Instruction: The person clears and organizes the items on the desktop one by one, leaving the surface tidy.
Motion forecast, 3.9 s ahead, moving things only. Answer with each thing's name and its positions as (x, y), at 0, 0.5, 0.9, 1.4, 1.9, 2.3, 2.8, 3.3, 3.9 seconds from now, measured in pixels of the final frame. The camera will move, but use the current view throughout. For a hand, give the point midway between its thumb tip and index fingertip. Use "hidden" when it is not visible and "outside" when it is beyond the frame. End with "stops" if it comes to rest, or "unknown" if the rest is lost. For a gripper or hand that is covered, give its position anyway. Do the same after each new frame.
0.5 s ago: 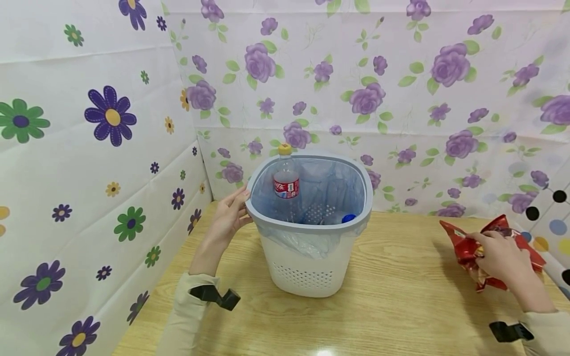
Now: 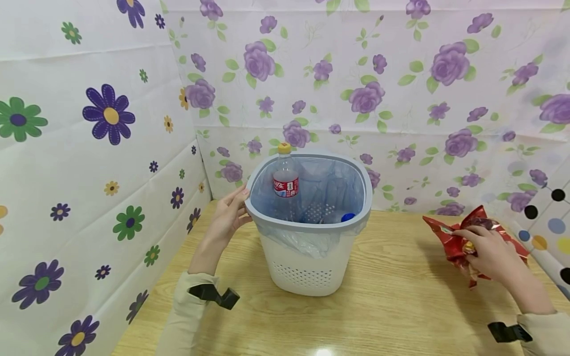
red snack bag: (475, 244) (459, 236) (444, 221) (439, 208) (438, 195) (435, 177) (427, 165) (413, 152) (383, 142)
right hand: (450, 243) (436, 237) (424, 227) (417, 212) (422, 203) (420, 188) (417, 181) (405, 174) (381, 158)

